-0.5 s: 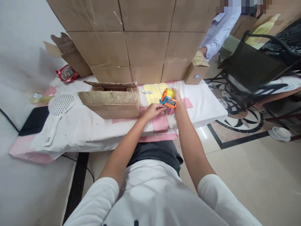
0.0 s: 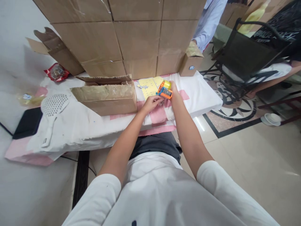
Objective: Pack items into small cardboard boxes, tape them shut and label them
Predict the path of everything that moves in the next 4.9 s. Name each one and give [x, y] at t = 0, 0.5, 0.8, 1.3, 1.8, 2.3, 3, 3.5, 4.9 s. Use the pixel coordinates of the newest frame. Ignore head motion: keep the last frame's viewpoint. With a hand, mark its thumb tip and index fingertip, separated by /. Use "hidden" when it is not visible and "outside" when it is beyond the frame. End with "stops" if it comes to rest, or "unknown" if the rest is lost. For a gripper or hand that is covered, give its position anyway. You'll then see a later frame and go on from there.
orange tape dispenser with yellow roll: [165, 90] [166, 92] [175, 87] stops
small cardboard box with worn taped flaps: [106, 97] [106, 97] [106, 97] [106, 97] [106, 97] [106, 97] [115, 98] [109, 96] [109, 99]
strip of clear tape: [161, 102] [163, 103] [162, 103] [157, 106] [123, 102] [75, 63] [114, 91] [103, 92] [104, 95]
left hand: [162, 100]/[164, 100] [161, 102]/[163, 103] [161, 102]/[162, 101] [158, 103]/[153, 93] [121, 100]/[119, 87] [65, 56]/[48, 39] [84, 79]/[79, 70] [82, 77]/[78, 71] [93, 92]/[83, 85]
right hand: [170, 78]/[165, 83] [170, 80]/[168, 84] [182, 76]/[177, 79] [183, 83]/[183, 87] [183, 84]/[184, 86] [183, 84]/[184, 86] [160, 78]/[161, 73] [107, 103]/[111, 84] [107, 104]/[109, 86]

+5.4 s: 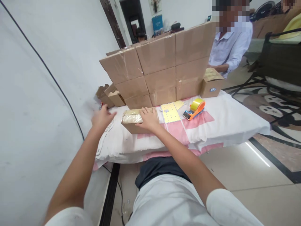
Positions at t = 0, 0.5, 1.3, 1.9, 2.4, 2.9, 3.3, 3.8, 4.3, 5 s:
strip of clear tape: [135, 117] [138, 118] [142, 116] [142, 116] [142, 116] [142, 116] [142, 116] [139, 120] stops
small blue and white label: hidden hidden [161, 110] [154, 120] [154, 118] [154, 120] [154, 122] [155, 126] [156, 131] [155, 134]
right hand: [135, 124]/[139, 111] [136, 125]/[139, 113] [162, 109]/[160, 110] [156, 121]/[152, 119] [157, 119]/[151, 117] [159, 121]/[153, 118] [158, 122]/[152, 119] [150, 136]/[154, 109] [217, 100]/[216, 101] [212, 89]/[213, 88]

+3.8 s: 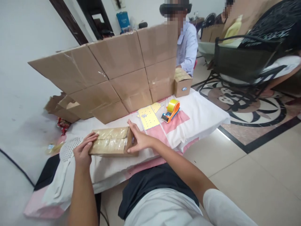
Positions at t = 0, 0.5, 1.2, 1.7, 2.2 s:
small blue and white label: [134, 137] [135, 142] stops
round blue and white sticker: [184, 89] [184, 89] [183, 90] [158, 95] [138, 118]
right hand: [127, 154]/[128, 120] [190, 101]/[188, 103] [184, 89]/[185, 88] [160, 95]/[161, 98] [141, 115]/[143, 114]

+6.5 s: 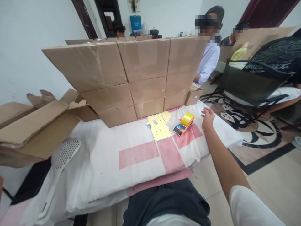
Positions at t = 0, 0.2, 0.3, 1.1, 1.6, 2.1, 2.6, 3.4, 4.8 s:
small cardboard box with notched flaps: hidden hidden [72, 157] [123, 147] [120, 153] [122, 155] [124, 153] [118, 160] [126, 145]
red snack packet: hidden hidden hidden hidden [35, 120] [35, 150] [75, 181] [75, 181] [83, 157]
small blue and white label: hidden hidden hidden [123, 155] [123, 155] [127, 148] [127, 147] hidden hidden
right hand: [204, 110]/[203, 108] [207, 116]/[208, 112] [189, 134]/[189, 118] [138, 166]/[146, 132] [139, 165]/[143, 135] [142, 169]/[151, 140] [142, 171]/[154, 138] [140, 168]/[148, 146] [144, 159]/[153, 133]

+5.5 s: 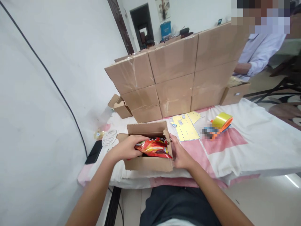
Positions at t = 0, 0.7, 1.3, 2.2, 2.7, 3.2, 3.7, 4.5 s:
small cardboard box with notched flaps: [148, 149] [146, 145] [149, 145] [151, 145] [149, 142] [150, 143] [150, 145] [149, 139]
left hand: [140, 151]/[151, 141] [130, 151]/[117, 134] [137, 164]/[125, 137] [140, 161]/[139, 143] [132, 155]/[121, 140] [134, 146]/[122, 137] [152, 151]/[150, 141] [151, 145]/[151, 136]
right hand: [166, 162]/[170, 134] [166, 160]/[166, 138] [167, 161]/[165, 138] [167, 162]/[166, 138] [165, 160]/[166, 137] [175, 138]/[174, 119] [171, 141]/[167, 128] [212, 120]/[214, 123]

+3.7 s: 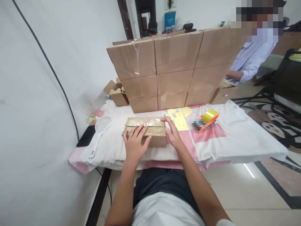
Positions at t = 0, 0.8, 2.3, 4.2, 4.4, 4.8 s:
orange tape dispenser with yellow roll: [206, 121] [203, 119] [188, 116] hidden [182, 115] [182, 113]
small cardboard box with notched flaps: [146, 131] [145, 126] [146, 120] stops
left hand: [147, 136]/[146, 128] [147, 131]/[147, 123] [186, 121]/[187, 123] [186, 124]/[187, 127] [182, 120]/[182, 123] [182, 120]/[179, 123]
right hand: [165, 129]/[163, 117] [202, 114]/[203, 117] [194, 108]/[189, 115] unknown

